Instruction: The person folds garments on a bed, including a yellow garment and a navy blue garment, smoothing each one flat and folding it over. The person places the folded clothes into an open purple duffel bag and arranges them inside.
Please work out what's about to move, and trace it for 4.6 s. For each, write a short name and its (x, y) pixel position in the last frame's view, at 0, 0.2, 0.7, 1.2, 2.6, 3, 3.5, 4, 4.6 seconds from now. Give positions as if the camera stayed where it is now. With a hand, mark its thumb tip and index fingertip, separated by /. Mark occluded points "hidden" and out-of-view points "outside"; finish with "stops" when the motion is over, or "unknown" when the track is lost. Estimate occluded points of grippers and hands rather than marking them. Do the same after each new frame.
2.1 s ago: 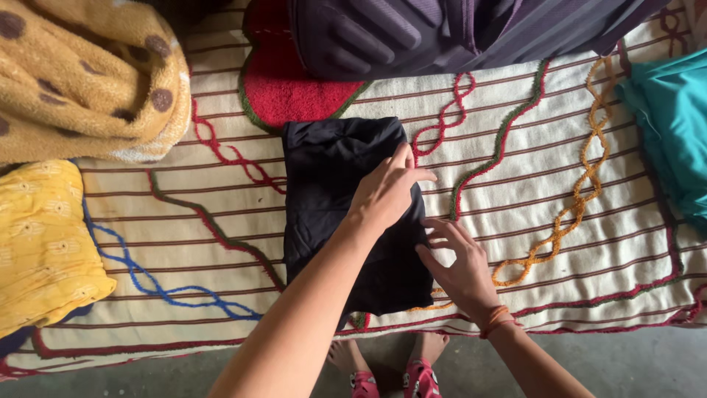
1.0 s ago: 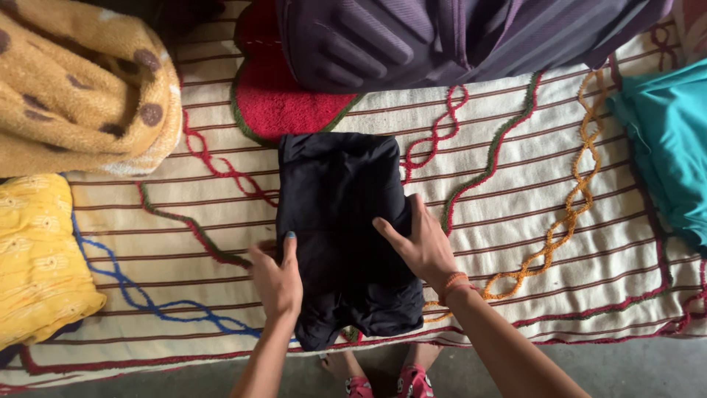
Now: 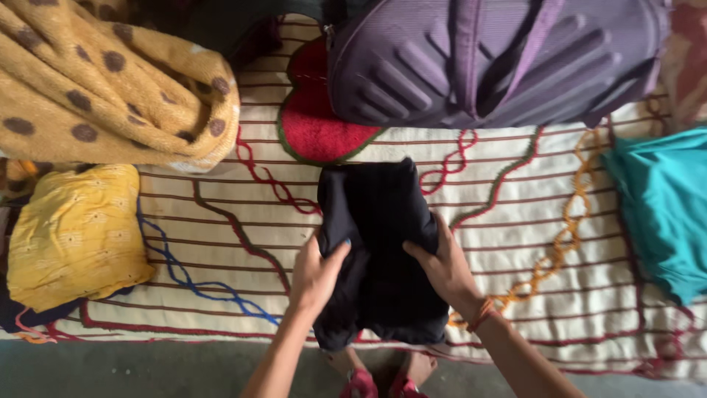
black folded garment: (379, 252) (407, 227) outside (440, 43) (413, 155) (412, 75) (405, 102) stops
purple duffel bag: (492, 61) (492, 61) (492, 61) (492, 61) (492, 61) (492, 61) (492, 61) outside outside
left hand: (348, 241)/(336, 225) (346, 202)/(334, 179) outside outside (373, 121)/(364, 124) (373, 40)/(363, 22) (374, 92)/(357, 90) (350, 63)/(345, 56) (409, 70)/(403, 33)
right hand: (407, 244)/(425, 213) (449, 211)/(465, 164) outside outside (466, 129)/(473, 130) (444, 64)/(463, 59) (450, 76)/(461, 87) (462, 48)/(466, 63) (454, 112)/(451, 112)

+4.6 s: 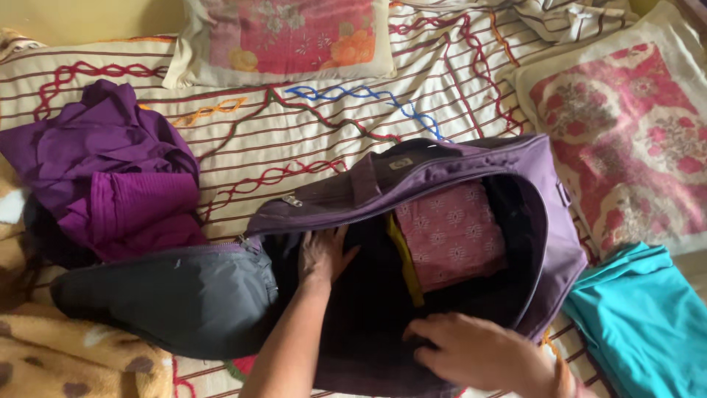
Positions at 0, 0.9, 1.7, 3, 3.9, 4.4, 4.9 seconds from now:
black folded garment: (365, 287) (366, 280) (362, 265) (365, 270) (368, 267) (368, 268) (365, 275)
purple duffel bag: (420, 265) (432, 253) stops
left hand: (358, 251)/(344, 217) (344, 245)/(338, 215) (339, 250)/(343, 209) (332, 276)/(332, 219) (324, 275)/(324, 217) (320, 267)/(313, 219) (318, 302)/(307, 263)
right hand: (423, 363)/(417, 350) (413, 290)/(420, 246) (389, 270)/(377, 213) (388, 256)/(386, 200) (394, 261)/(384, 203) (407, 254)/(404, 203) (424, 321)/(414, 298)

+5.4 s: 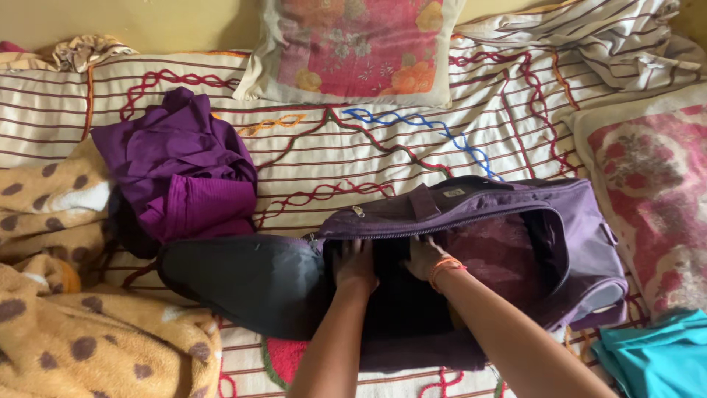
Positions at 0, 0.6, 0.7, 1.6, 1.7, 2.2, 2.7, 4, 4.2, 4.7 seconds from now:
purple duffel bag: (470, 271) (470, 271) (470, 271) (470, 287) (462, 284) (477, 284) (472, 263) stops
left hand: (375, 282)/(368, 235) (377, 298)/(355, 240) (371, 298)/(354, 246) (386, 324)/(381, 309) (396, 342)/(390, 331) (388, 358)/(347, 331) outside/(315, 389) outside outside outside
right hand: (408, 264)/(408, 230) (417, 270)/(410, 234) (422, 276)/(413, 232) (475, 364)/(481, 369) (477, 374)/(483, 379) (504, 393)/(497, 364) outside/(521, 353) outside outside outside

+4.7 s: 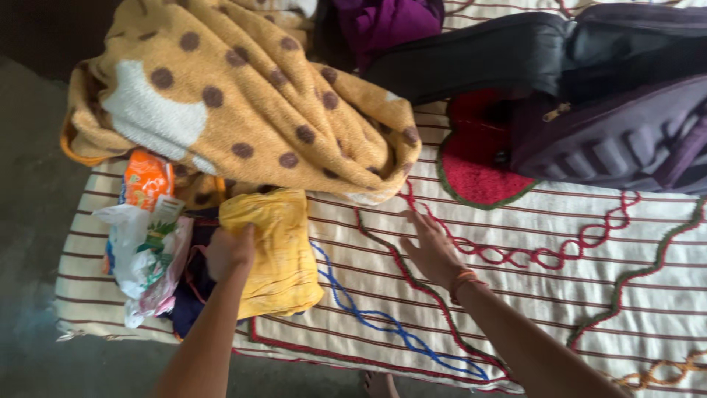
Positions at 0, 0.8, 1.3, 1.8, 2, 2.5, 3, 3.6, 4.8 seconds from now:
yellow patterned garment: (271, 252) (478, 270) (505, 281) (519, 273) (549, 287) (533, 289) (526, 291) (538, 290) (541, 275)
left hand: (254, 222)/(230, 233) (473, 265)/(464, 235) (482, 258)/(480, 259) (454, 245)/(458, 251) (437, 258)/(442, 254) (460, 286)/(436, 272) (440, 283)/(421, 268) (473, 230)/(457, 232) (481, 259)/(482, 227)
right hand: (398, 241)/(402, 216) (522, 256)/(508, 257) (534, 282)/(526, 282) (610, 285)/(603, 271) (683, 286)/(680, 286) (584, 298)/(617, 284) (530, 309)/(545, 279) (619, 249)/(623, 255) (617, 282)/(649, 263)

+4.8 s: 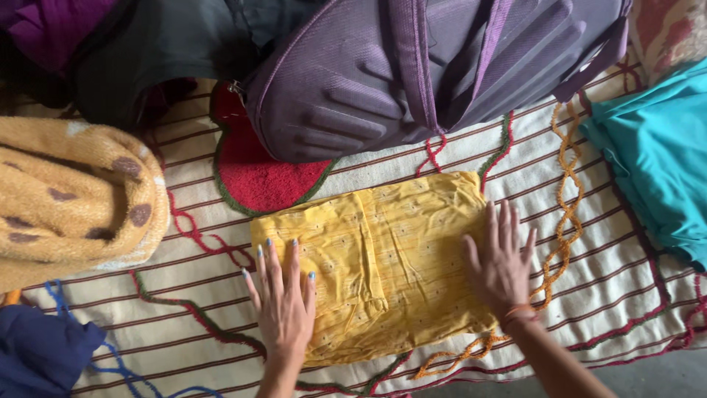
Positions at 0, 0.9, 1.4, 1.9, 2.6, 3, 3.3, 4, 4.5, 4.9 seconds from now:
yellow patterned garment: (381, 268) (380, 271) (321, 279) (321, 273) (317, 274) (308, 272) (304, 279) (314, 281) (320, 276) (325, 281)
left hand: (313, 275)/(295, 241) (352, 275)/(370, 224) (147, 339)/(139, 280) (228, 291)/(221, 256) (144, 305)/(109, 298) (135, 307)/(141, 304) (118, 306)/(106, 292) (204, 304)/(182, 271) (226, 264)/(215, 236) (299, 235)/(286, 221)
right hand: (465, 237)/(492, 200) (433, 298)/(455, 256) (430, 295)/(450, 256) (239, 290)/(228, 256) (297, 269)/(317, 251) (246, 308)/(270, 289) (266, 315)/(294, 293) (305, 267)/(326, 229) (433, 240)/(485, 223) (461, 237)/(483, 248)

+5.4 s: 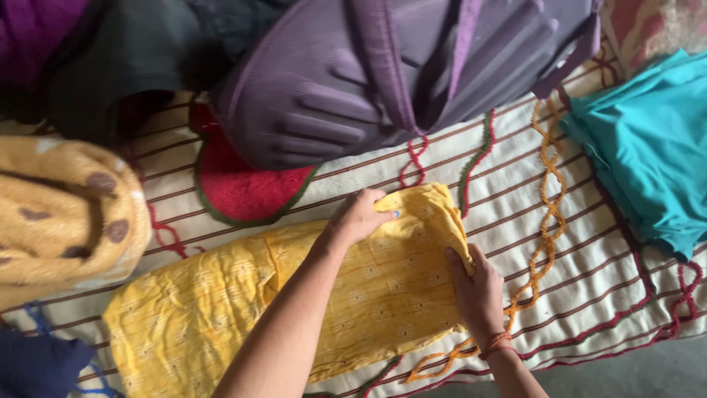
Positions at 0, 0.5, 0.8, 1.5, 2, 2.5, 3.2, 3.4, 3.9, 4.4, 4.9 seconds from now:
yellow patterned garment: (309, 301) (417, 272) (432, 265) (436, 264) (347, 279) (306, 287) (294, 285) (293, 299) (298, 290) (306, 295) (313, 284)
left hand: (396, 216)/(390, 207) (522, 189)/(522, 176) (543, 184)/(536, 163) (359, 258)/(342, 224) (89, 311)/(85, 289) (215, 303)/(206, 270) (133, 321)/(103, 290) (152, 307)/(134, 275) (188, 306)/(169, 273) stops
right hand: (451, 253)/(457, 254) (584, 241)/(588, 238) (587, 235)/(593, 237) (408, 274)/(402, 263) (354, 283)/(358, 256) (226, 292)/(218, 258) (283, 265)/(317, 233) (201, 304)/(208, 267) (249, 282)/(264, 240) (203, 322)/(207, 281) (349, 297)/(380, 269)

